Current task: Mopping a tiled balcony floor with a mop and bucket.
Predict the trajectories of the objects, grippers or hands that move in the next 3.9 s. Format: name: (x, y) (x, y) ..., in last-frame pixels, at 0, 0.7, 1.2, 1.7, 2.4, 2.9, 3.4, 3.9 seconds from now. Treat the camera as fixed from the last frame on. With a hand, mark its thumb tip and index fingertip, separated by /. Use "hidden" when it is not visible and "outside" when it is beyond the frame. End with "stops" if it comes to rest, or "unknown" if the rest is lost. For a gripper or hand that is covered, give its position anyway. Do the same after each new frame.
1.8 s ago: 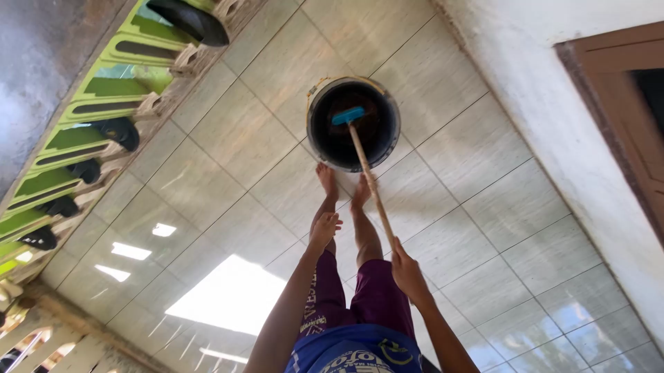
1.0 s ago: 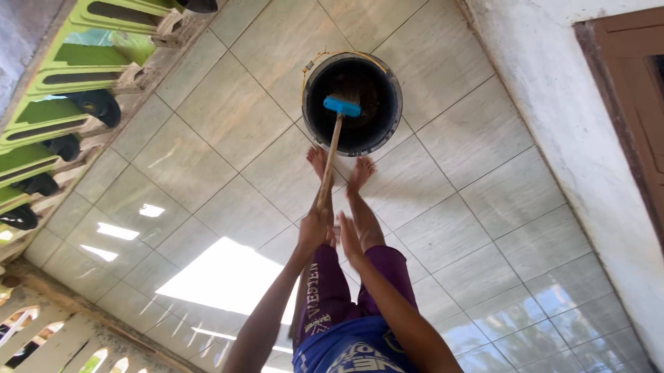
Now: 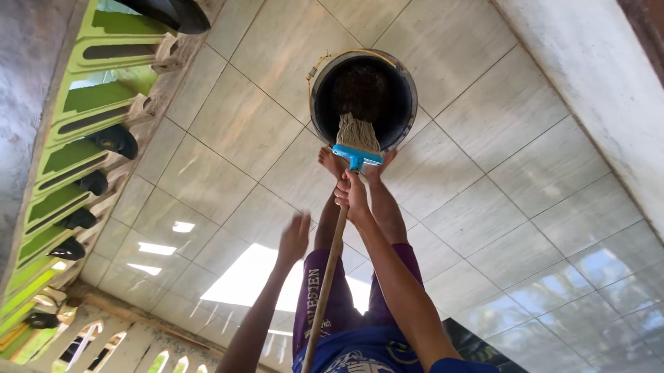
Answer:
string mop with wooden handle and blue clamp: (348, 192) (340, 187) (342, 193) (338, 188) (335, 194) (329, 189) (343, 198) (348, 185)
left hand: (307, 224)/(308, 211) (363, 150)/(347, 147) (366, 158)/(356, 161) (362, 147)/(342, 141) (358, 152)/(344, 153) (353, 142)/(343, 141) (362, 149)/(371, 155) (368, 132)/(352, 138)
right hand: (349, 171)/(348, 179) (332, 180)/(329, 183) (344, 135)/(374, 104) (360, 140)/(347, 124) (354, 118)/(354, 113) (364, 130)/(359, 111) (345, 119)/(361, 87) (369, 110)/(362, 99)

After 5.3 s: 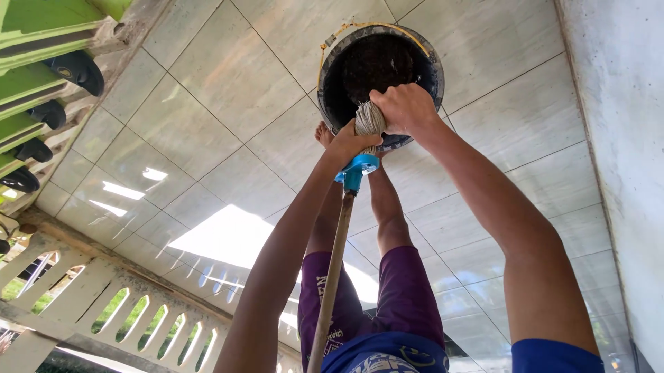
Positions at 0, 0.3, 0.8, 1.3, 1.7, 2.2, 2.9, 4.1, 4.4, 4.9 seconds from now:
string mop with wooden handle and blue clamp: (349, 197) (353, 196) (347, 188) (362, 143) (349, 112) (353, 126) (431, 23) (586, 142) (544, 111) (458, 31)
left hand: (380, 141)/(369, 128) (379, 135)/(362, 128) (375, 125)/(362, 121) (350, 108)/(339, 92) (336, 268)/(332, 249) (341, 184)/(333, 182) (448, 148)/(445, 124) (401, 215)/(393, 208) (396, 229)/(387, 221) (395, 246)/(387, 239)
right hand: (386, 126)/(382, 102) (387, 133)/(392, 116) (364, 201)/(378, 178) (336, 225)/(336, 211) (318, 192)/(313, 170) (328, 340)/(321, 303) (497, 263)/(500, 274) (588, 263)/(589, 277) (564, 216)/(568, 230) (506, 111)/(504, 111)

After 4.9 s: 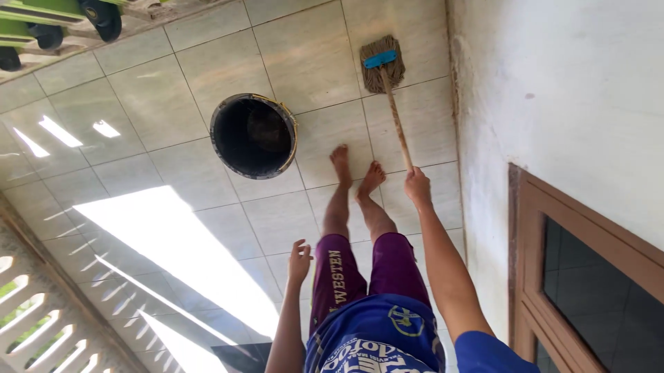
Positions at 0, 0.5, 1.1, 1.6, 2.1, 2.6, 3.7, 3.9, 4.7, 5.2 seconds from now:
string mop with wooden handle and blue clamp: (394, 109) (390, 50) (409, 126) (428, 56) (437, 61) (435, 197) (328, 72) (329, 54) (375, 169) (380, 67)
left hand: (308, 244)/(304, 239) (307, 217)/(304, 213) (382, 202)/(382, 199) (404, 154)/(403, 152) (389, 161)/(386, 153) (372, 213)/(368, 208) (331, 182)/(329, 179) (328, 183)/(325, 179) (318, 228)/(317, 225) (283, 181)/(282, 178)
right hand: (410, 169)/(409, 170) (403, 117)/(406, 117) (403, 225)/(406, 214) (415, 144)/(425, 130) (433, 146)/(442, 131) (433, 280)/(441, 267) (344, 138)/(346, 127) (345, 121)/(349, 111) (385, 247)/(391, 234) (385, 111)/(392, 99)

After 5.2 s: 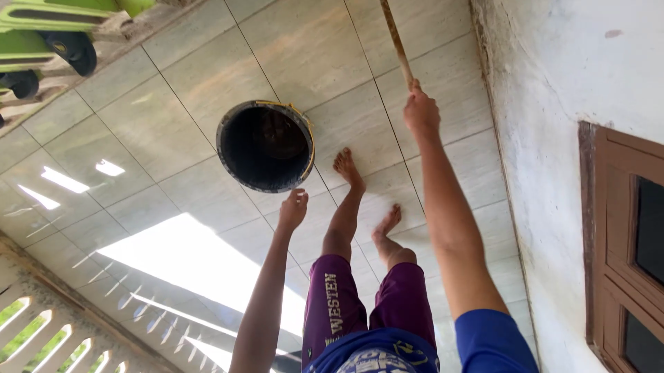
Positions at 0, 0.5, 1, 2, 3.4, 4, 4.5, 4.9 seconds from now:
string mop with wooden handle and blue clamp: (398, 44) (439, 205) (387, 107) (371, 147) (414, 225) (297, 159) (209, 85) (257, 185)
left hand: (309, 195)/(306, 192) (352, 221)/(347, 219) (342, 226)/(339, 222) (311, 230)/(309, 225) (337, 235)/(336, 228) (292, 237)/(293, 233) (215, 230)/(217, 224) (208, 249)/(209, 245)
right hand: (412, 95)/(418, 78) (472, 291)/(475, 276) (442, 179)/(441, 164) (439, 210)/(438, 195) (451, 280)/(450, 267) (335, 214)/(333, 203) (258, 152)/(260, 136) (302, 311)/(310, 288)

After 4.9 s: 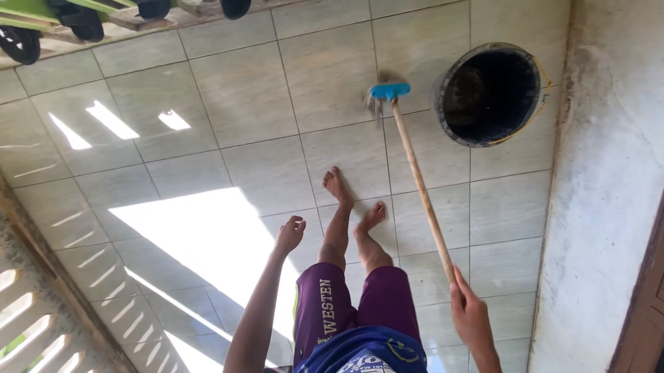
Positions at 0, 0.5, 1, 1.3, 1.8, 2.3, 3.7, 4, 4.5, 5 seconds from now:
string mop with wooden handle and blue clamp: (413, 161) (392, 170) (381, 89) (378, 68) (380, 183) (362, 207) (328, 248) (281, 145) (256, 127) (294, 271)
left hand: (306, 219)/(302, 216) (327, 218)/(326, 214) (321, 215)/(319, 212) (310, 207)/(307, 204) (321, 244)/(319, 239) (319, 277)/(317, 273) (276, 277)/(275, 270) (238, 256)/(238, 251) (193, 244)/(194, 240) (232, 291)/(234, 285)
right hand: (451, 286)/(455, 266) (415, 251)/(417, 235) (407, 168)/(409, 157) (386, 94)/(390, 94) (406, 251)/(410, 241) (383, 281)/(387, 266) (340, 312)/(346, 299) (301, 208)/(308, 196) (274, 178)/(280, 166) (307, 338)/(315, 324)

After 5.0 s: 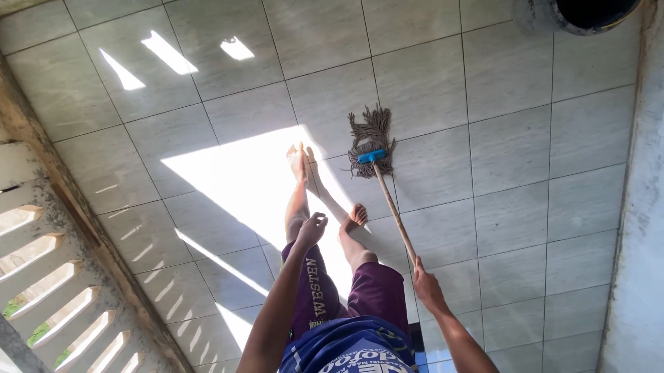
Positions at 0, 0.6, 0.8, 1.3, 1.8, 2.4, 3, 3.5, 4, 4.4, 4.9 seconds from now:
string mop with wooden handle and blue clamp: (388, 197) (307, 20) (295, 17) (320, 163) (294, 128) (246, 72) (271, 211) (191, 56) (199, 128) (236, 225) (139, 68)
left hand: (326, 218)/(323, 215) (249, 184)/(250, 184) (225, 171)/(227, 170) (252, 211)/(252, 207) (220, 209)/(223, 209) (181, 193)/(184, 191) (206, 246)/(209, 243) (142, 206)/(147, 205) (152, 223)/(157, 220) (166, 253)/(174, 252) (107, 217)/(116, 216)
right hand: (415, 267)/(419, 253) (322, 79)/(326, 71) (302, 48)/(300, 48) (339, 242)/(345, 237) (318, 206)/(325, 193) (258, 113)/(265, 97) (286, 287)/(295, 272) (207, 94)/(214, 84) (229, 203)/(235, 191) (250, 301)/(258, 287) (164, 124)/(172, 113)

